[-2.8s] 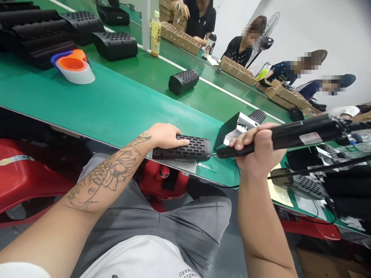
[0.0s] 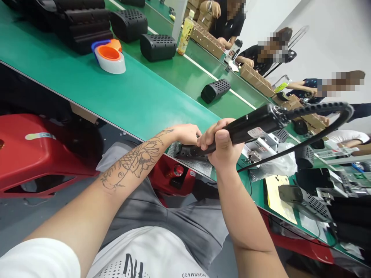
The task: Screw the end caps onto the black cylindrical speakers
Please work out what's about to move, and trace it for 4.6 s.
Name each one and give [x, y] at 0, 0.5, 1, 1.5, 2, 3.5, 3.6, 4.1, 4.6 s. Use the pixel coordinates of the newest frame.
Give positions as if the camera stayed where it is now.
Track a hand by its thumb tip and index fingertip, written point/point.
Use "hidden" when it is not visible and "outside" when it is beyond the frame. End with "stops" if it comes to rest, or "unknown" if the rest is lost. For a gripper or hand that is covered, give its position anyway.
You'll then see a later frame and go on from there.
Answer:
black electric screwdriver: [241, 131] [233, 136] [317, 143] [307, 154] [331, 162] [288, 164] [287, 164] [326, 156] [304, 156]
black cylindrical speaker: [194, 151] [194, 153] [214, 151] [255, 108] [252, 117] stops
black cylindrical speaker: [215, 90] [215, 90] [215, 90] [215, 90] [245, 89] [205, 152] [206, 152] [211, 152] [212, 152]
left hand: [196, 148]/[195, 148] [194, 148]/[193, 148] [184, 158]/[192, 134] [235, 124]/[233, 106] [215, 104]/[212, 84] [177, 159]/[189, 135] [177, 159]/[189, 135] [181, 159]/[191, 135] [183, 160]/[189, 132]
right hand: [218, 129]/[217, 130] [207, 141]/[211, 136] [313, 128]/[294, 134] [294, 143]/[286, 150] [323, 155]/[307, 156] [260, 160]/[256, 162] [258, 161]/[255, 162] [310, 141]/[294, 148] [300, 141]/[291, 148]

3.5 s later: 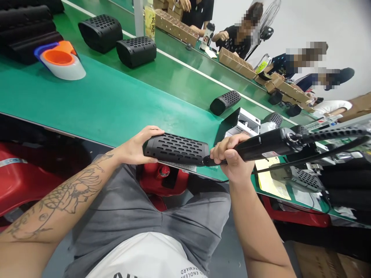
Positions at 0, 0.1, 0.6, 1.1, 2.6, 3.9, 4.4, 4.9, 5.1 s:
black electric screwdriver: [255, 148] [254, 148] [298, 131] [280, 134] [227, 134] [293, 135] [204, 126] [194, 131] [200, 132]
black cylindrical speaker: [176, 149] [177, 149] [179, 148] [181, 148] [179, 147] [186, 147] [182, 146] stops
left hand: [158, 161]/[165, 133] [158, 161]/[165, 133] [162, 160]/[167, 133] [165, 160]/[166, 130] [166, 162]/[167, 132] [170, 161]/[170, 133] [172, 163]/[172, 134] stops
right hand: [225, 149]/[228, 150] [224, 150]/[228, 150] [279, 118]/[269, 128] [273, 120]/[268, 129] [197, 141]/[203, 135] [293, 123]/[270, 129] [187, 129]/[186, 124] [162, 140]/[180, 137] [160, 142]/[178, 140]

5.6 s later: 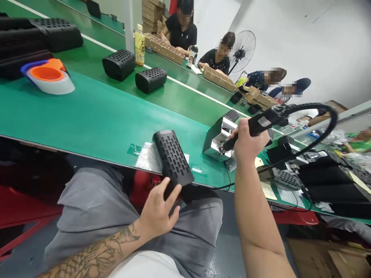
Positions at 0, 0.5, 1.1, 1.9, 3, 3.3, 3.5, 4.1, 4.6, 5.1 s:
black electric screwdriver: [255, 127] [261, 141] [237, 142] [231, 145] [215, 138] [207, 137] [205, 140] [263, 127] [259, 136] [258, 140]
left hand: [174, 201]/[179, 184] [174, 165]/[181, 140] [174, 164]/[182, 140] [177, 166]/[182, 141] [176, 146]/[169, 147] stops
right hand: [242, 114]/[242, 124] [253, 130]/[248, 137] [218, 138]/[219, 142] [214, 144]/[215, 145] [194, 136]/[197, 137] [181, 139]/[191, 141] [178, 144]/[190, 146] [254, 116]/[250, 125] [247, 124]/[248, 131] [246, 128]/[241, 136]

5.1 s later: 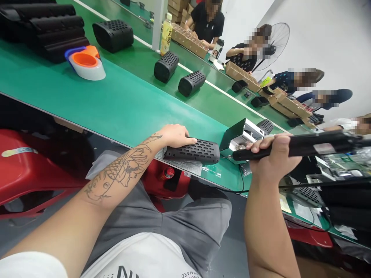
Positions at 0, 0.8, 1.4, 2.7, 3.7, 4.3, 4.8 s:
black electric screwdriver: [293, 147] [207, 131] [213, 132] [309, 155] [264, 157] [259, 160] [281, 143]
black cylindrical speaker: [192, 151] [180, 151] [181, 149] [232, 112] stops
black cylindrical speaker: [192, 83] [192, 83] [192, 83] [198, 86] [185, 152] [185, 152] [189, 151]
left hand: [195, 141]/[186, 144] [188, 147]/[184, 148] [184, 143]/[183, 144] [193, 97]/[184, 79] [166, 161]/[171, 134] [166, 162]/[170, 134] [171, 161]/[173, 135]
right hand: [282, 133]/[270, 140] [183, 131]/[192, 131] [195, 135]/[198, 134] [301, 147]/[291, 150] [241, 152]/[239, 153] [229, 159]/[233, 163] [280, 127]/[272, 137]

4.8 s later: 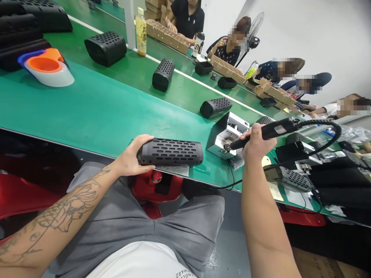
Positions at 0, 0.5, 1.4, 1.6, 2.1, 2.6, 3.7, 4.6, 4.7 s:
black electric screwdriver: [264, 134] [250, 145] [207, 142] [258, 131] [263, 137] [190, 136] [173, 135] [287, 128] [275, 128]
black cylindrical speaker: [170, 153] [162, 154] [153, 154] [164, 154] [167, 154] [146, 157] [130, 157] [180, 159] [188, 161]
left hand: [155, 165]/[155, 137] [157, 166]/[157, 137] [157, 167]/[157, 138] [158, 167]/[158, 138] [159, 166]/[159, 138] [161, 166]/[161, 138] [163, 169]/[162, 138] [178, 194]/[180, 184] [182, 200]/[189, 190]
right hand: [261, 118]/[255, 128] [238, 141]/[227, 138] [177, 147]/[192, 145] [237, 118]/[234, 125] [258, 121]/[255, 131] [163, 137]/[174, 132] [135, 151]/[162, 143] [288, 113]/[269, 124] [277, 114]/[266, 125]

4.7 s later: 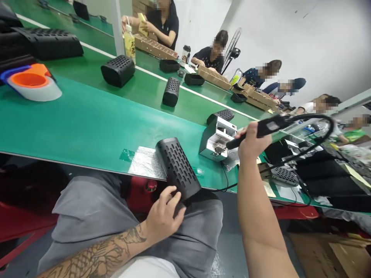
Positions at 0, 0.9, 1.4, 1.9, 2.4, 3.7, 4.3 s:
black electric screwdriver: [258, 130] [264, 158] [268, 177] [259, 180] [254, 156] [229, 150] [248, 134]
black cylindrical speaker: [178, 168] [170, 157] [169, 159] [169, 157] [171, 156] [170, 156] [162, 154]
left hand: [178, 208]/[184, 197] [184, 170]/[190, 153] [191, 171]/[190, 173] [189, 170]/[188, 174] [175, 167]/[183, 147] [167, 166]/[176, 147] [188, 120]/[183, 105]
right hand: [258, 118]/[251, 129] [263, 152]/[238, 150] [304, 188]/[258, 173] [274, 197]/[244, 172] [244, 156]/[233, 150] [204, 152]/[210, 151] [237, 127]/[237, 134]

